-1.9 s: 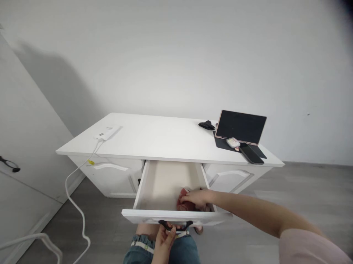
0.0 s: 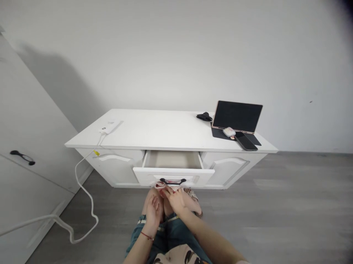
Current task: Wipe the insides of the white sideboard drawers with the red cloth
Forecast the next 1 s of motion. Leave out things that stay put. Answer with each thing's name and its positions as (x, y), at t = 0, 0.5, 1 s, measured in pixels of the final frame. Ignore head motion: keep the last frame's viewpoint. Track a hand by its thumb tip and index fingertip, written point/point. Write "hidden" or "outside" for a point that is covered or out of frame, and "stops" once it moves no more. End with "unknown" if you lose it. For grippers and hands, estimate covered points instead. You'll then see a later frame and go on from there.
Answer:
red patterned cloth: (162, 186) (208, 179) (170, 175)
left hand: (156, 197)/(156, 194) (168, 185)/(167, 183) (163, 183)/(163, 184)
right hand: (169, 193)/(162, 191) (206, 185)/(198, 179) (167, 184)/(163, 179)

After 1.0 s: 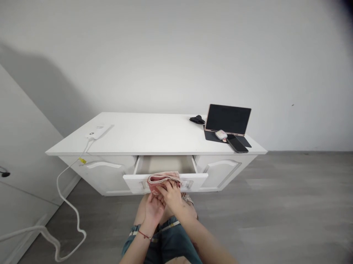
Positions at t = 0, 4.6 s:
red patterned cloth: (163, 181) (151, 200)
white drawer with black handle: (165, 183) (167, 164)
right hand: (161, 191)/(156, 186) (153, 208)/(145, 204)

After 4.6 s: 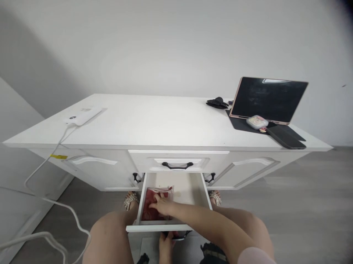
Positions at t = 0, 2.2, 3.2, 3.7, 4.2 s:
red patterned cloth: (156, 204) (190, 199) (167, 200) (152, 205) (181, 207)
white drawer with black handle: hidden (175, 214) (179, 198) (177, 197) (175, 197)
right hand: (159, 214)/(149, 209) (199, 201)/(187, 194) (173, 213)/(170, 201) (151, 216)/(146, 209) (180, 217)/(175, 212)

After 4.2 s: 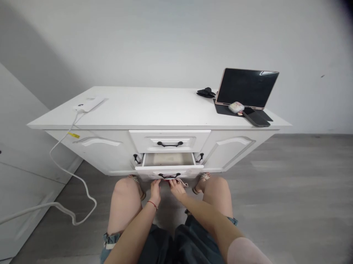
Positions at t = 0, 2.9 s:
red patterned cloth: (174, 181) (174, 193)
left hand: (160, 179)/(160, 179) (167, 178)/(165, 177)

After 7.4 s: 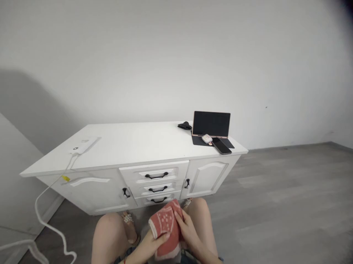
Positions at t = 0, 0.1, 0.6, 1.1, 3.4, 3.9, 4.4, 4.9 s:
red patterned cloth: (167, 228) (166, 227) (163, 233) (163, 225) (172, 179) (138, 201) (142, 185) (151, 191)
white drawer with black handle: (156, 173) (156, 173) (156, 173) (156, 173) (158, 215) (159, 220) stops
left hand: (169, 233)/(169, 222) (169, 228)/(169, 219) (158, 242)/(161, 229) (159, 221)/(162, 210) (155, 218)/(153, 225) (154, 223)/(155, 229) stops
right hand: (175, 212)/(170, 209) (173, 208)/(169, 206) (175, 224)/(169, 218) (175, 206)/(169, 201) (171, 168)/(170, 168) (141, 209)/(135, 204) (141, 198)/(136, 188) unknown

